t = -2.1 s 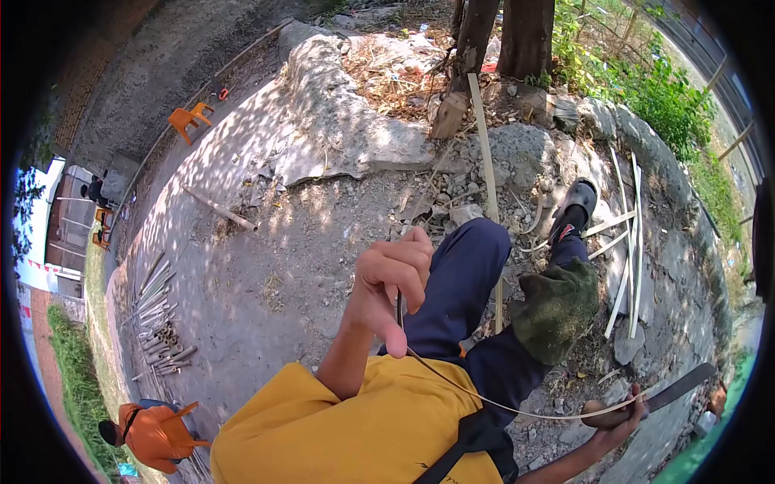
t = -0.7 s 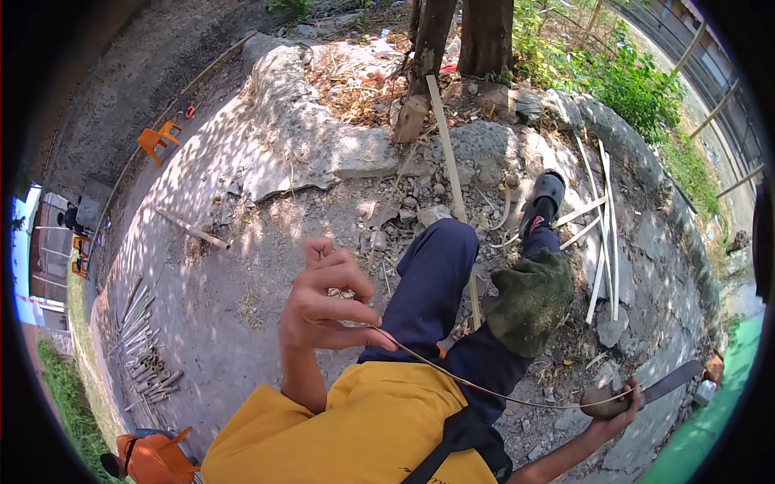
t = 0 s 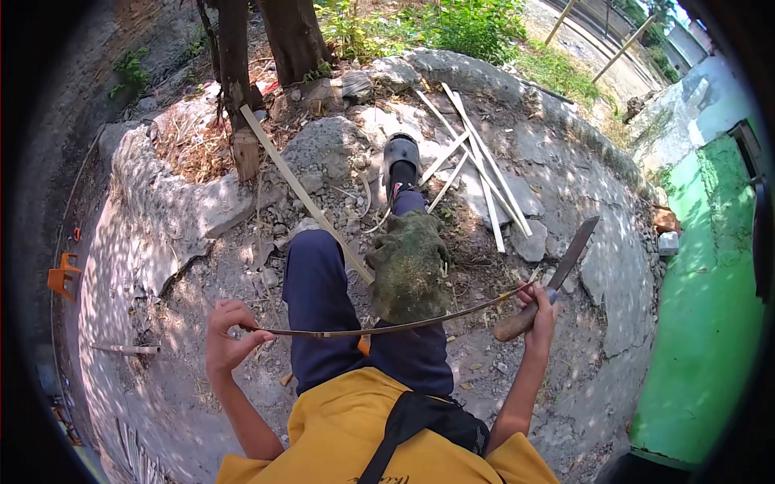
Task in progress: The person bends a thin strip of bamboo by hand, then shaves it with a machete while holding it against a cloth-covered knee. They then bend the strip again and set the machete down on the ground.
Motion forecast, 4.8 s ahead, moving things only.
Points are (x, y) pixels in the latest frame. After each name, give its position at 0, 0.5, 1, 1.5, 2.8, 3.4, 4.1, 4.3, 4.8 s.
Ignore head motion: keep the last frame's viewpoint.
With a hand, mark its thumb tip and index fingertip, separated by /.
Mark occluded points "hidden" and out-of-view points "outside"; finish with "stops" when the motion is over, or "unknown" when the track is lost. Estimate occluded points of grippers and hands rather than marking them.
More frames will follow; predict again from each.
machete with wooden handle: (558, 280) (474, 290) (462, 296) stops
long thin brownish bamboo strip: (387, 329) (379, 316) (408, 337) (405, 342) (398, 309) (398, 309) (398, 309) (398, 309) (419, 309)
thin pale bamboo strip: (448, 183) (448, 183) (448, 183) (452, 177) (330, 287) (339, 353) (345, 387) (344, 378) (518, 221)
left hand: (274, 337)/(253, 331) (281, 321)/(266, 310) (292, 301)/(284, 291) (288, 304)/(277, 286) (272, 270)/(309, 236) (300, 266)/(317, 293) (370, 317)/(367, 342) (362, 312)/(360, 339) (295, 280)/(316, 258)
right hand: (541, 280)/(539, 281) (466, 310)/(477, 313) (447, 277)/(453, 278) (417, 216)/(419, 216) (463, 309)/(458, 296) (441, 350)/(433, 352) (421, 385)/(398, 385) (421, 381)/(402, 381) (541, 256)/(535, 255)

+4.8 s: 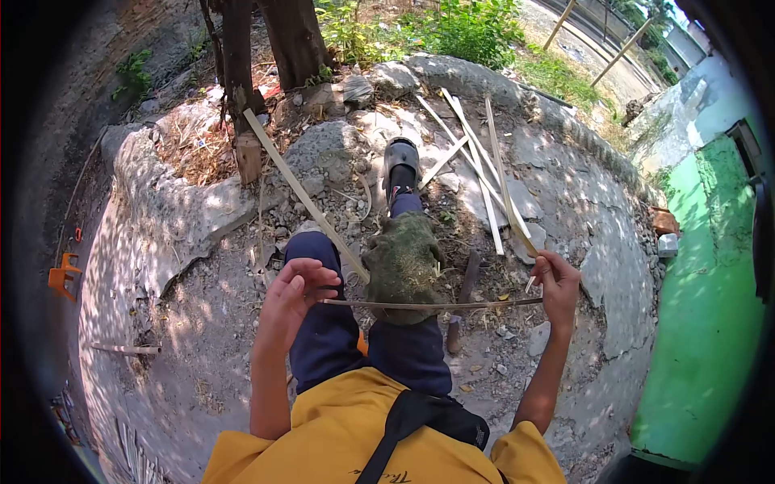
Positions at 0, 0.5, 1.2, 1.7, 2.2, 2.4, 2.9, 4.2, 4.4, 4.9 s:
machete with wooden handle: (463, 300) (463, 300) (463, 301) (467, 296) (495, 329) (497, 353) (580, 292) (414, 275) (419, 268) (409, 265)
long thin brownish bamboo strip: (418, 306) (410, 307) (379, 279) (367, 289) (372, 287) (367, 290) (385, 283) (379, 298) (383, 294) (396, 297)
thin pale bamboo strip: (515, 221) (515, 224) (491, 274) stops
left hand: (297, 276)/(317, 257) (352, 311)/(352, 294) (344, 287)/(350, 285) (371, 280)/(369, 281) (373, 281)/(372, 282) (366, 286)/(365, 285) (384, 284)/(378, 276) (365, 308)/(365, 310) (371, 303)/(371, 307) (381, 306)/(377, 297)
right hand: (537, 255)/(532, 255) (522, 243)/(511, 242) (450, 328)/(458, 329) (446, 322)/(456, 322) (495, 344)/(506, 348) (508, 371)/(525, 374) (558, 339)/(560, 335) (431, 331)/(439, 315) (425, 328)/(440, 314) (429, 317)/(443, 308)

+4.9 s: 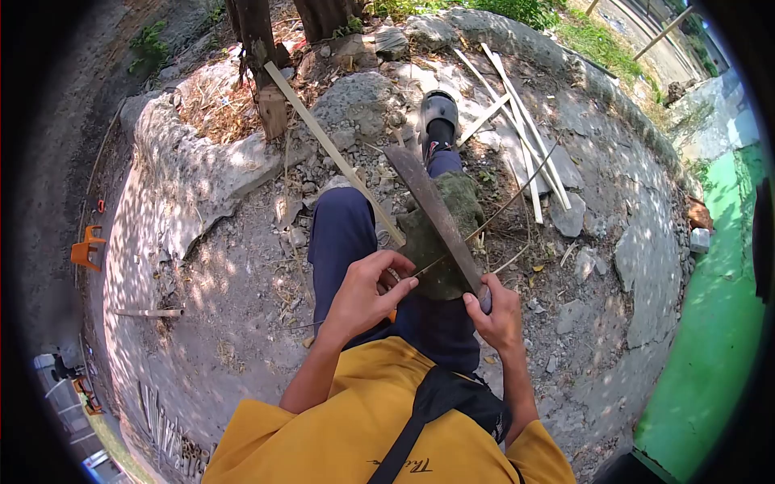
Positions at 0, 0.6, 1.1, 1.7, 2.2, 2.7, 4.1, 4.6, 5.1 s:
machete with wooden handle: (446, 230) (467, 230) (426, 238) (422, 238) (412, 235) (406, 235) (399, 242) (404, 234) (408, 225)
long thin brownish bamboo strip: (430, 266) (436, 263) (451, 253) (452, 253) (452, 250) (452, 251) (449, 256) (450, 254) (436, 270)
left hand: (414, 278)/(410, 267) (413, 272)/(415, 264) (438, 262)/(421, 254) (425, 278)/(419, 279) (434, 267)/(435, 262) (436, 272)/(437, 262) (434, 272)/(436, 267) (434, 270)/(436, 266) (422, 285)/(420, 289)
right hand: (465, 292)/(480, 281) (476, 295)/(487, 285) (458, 297)/(469, 283) (449, 298)/(476, 285) (451, 281)/(473, 268) (450, 280)/(474, 267) (446, 282)/(474, 271) (445, 278)/(473, 269) (446, 272)/(471, 269)

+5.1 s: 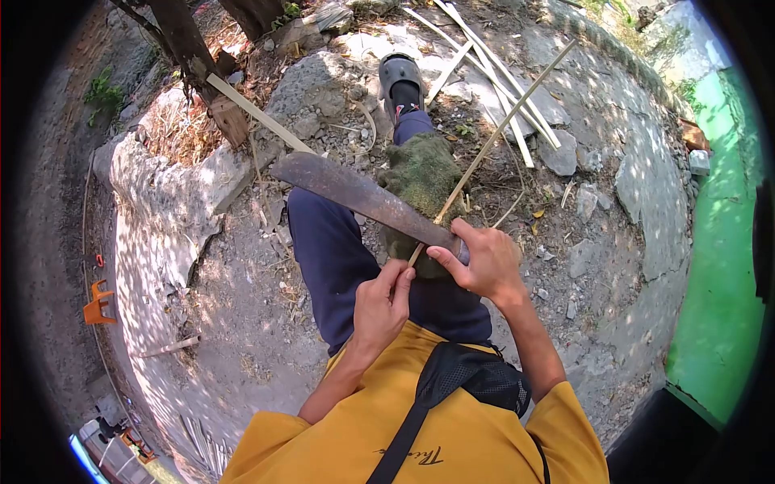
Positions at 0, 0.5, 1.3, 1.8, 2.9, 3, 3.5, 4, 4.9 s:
machete with wooden handle: (378, 206) (380, 197) (387, 197) (388, 207) (370, 198) (370, 199) (365, 204) (365, 200) (379, 175)
long thin brownish bamboo strip: (420, 247) (396, 283) (368, 315) (402, 245) (427, 216) (427, 215) (422, 219) (406, 248) (342, 334)
left hand: (407, 267)/(407, 271) (369, 320)/(369, 323) (350, 329)/(359, 336) (391, 250)/(392, 263) (408, 231)/(413, 233) (416, 233)/(416, 240) (408, 241)/(409, 243) (388, 270)/(384, 282) (316, 364)/(312, 368)
right hand: (429, 249)/(458, 238) (431, 246)/(459, 235) (435, 245)/(468, 238) (443, 264)/(477, 234) (429, 241)/(461, 217) (428, 240)/(461, 217) (421, 244)/(457, 223) (417, 241)/(454, 224) (427, 228)/(465, 216)

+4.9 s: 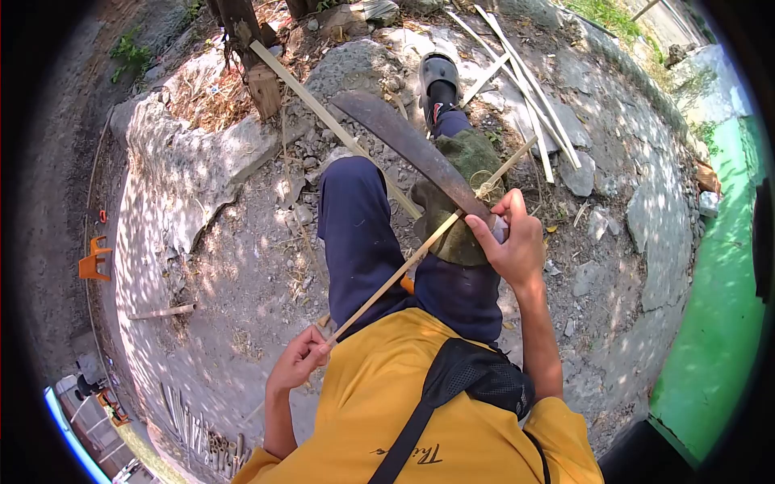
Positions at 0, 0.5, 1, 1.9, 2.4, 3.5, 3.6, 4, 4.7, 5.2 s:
machete with wooden handle: (426, 159) (409, 166) (362, 195) (362, 178) (348, 187) (349, 190) (346, 190) (347, 194) (356, 190) (354, 187)
long thin brownish bamboo strip: (357, 315) (384, 274) (393, 244) (382, 225) (377, 221) (397, 195) (396, 196) (399, 195) (404, 196) (388, 231)
left hand: (327, 342)/(320, 347) (401, 269)/(403, 268) (410, 223)/(421, 243) (376, 240)/(376, 242) (372, 234)/(380, 239) (388, 217)/(395, 216) (383, 212)/(388, 211) (389, 208)/(395, 214) (390, 221)/(391, 215) (375, 263)/(372, 259)
right hand: (466, 215)/(501, 210) (456, 219)/(489, 208) (419, 224)/(454, 204) (415, 209)/(448, 191) (403, 214)/(435, 195) (402, 217)/(432, 191) (402, 218)/(433, 194) (402, 219)/(433, 193) (402, 219)/(437, 197) (400, 216)/(436, 198)

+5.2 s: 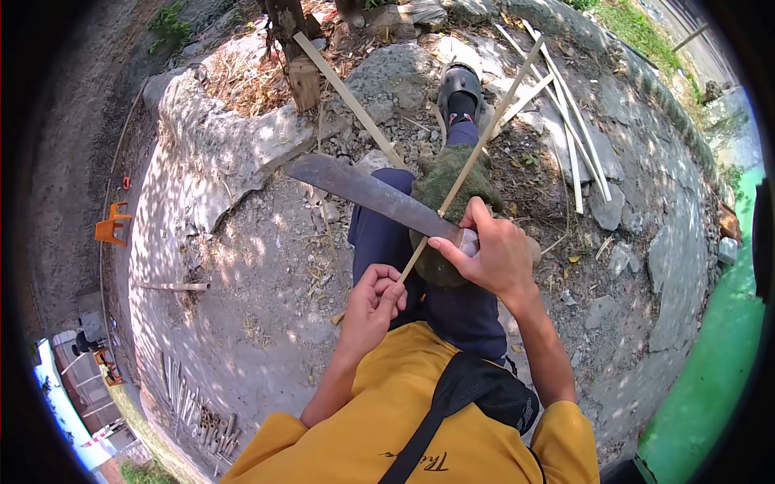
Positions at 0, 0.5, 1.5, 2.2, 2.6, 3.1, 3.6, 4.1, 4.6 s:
machete with wooden handle: (390, 203) (394, 196) (403, 192) (402, 194) (432, 169) (523, 177) (570, 209) (549, 170) (549, 172)
long thin brownish bamboo strip: (418, 250) (381, 305) (385, 281) (356, 326) (297, 342) (362, 283) (383, 269) (415, 272) (392, 290)
left hand: (400, 280)/(398, 276) (357, 336)/(353, 330) (428, 234)/(423, 257) (378, 299)/(374, 321) (318, 301)/(322, 321) (395, 248)/(389, 275) (412, 236)/(406, 262) (447, 257)/(436, 258) (436, 252)/(433, 270)
right hand: (433, 239)/(471, 226) (436, 236)/(476, 223) (445, 234)/(482, 221) (443, 236)/(482, 225) (474, 229)/(500, 219) (522, 231)/(536, 209) (550, 241)/(564, 224) (517, 228)/(555, 188) (519, 226)/(559, 189)

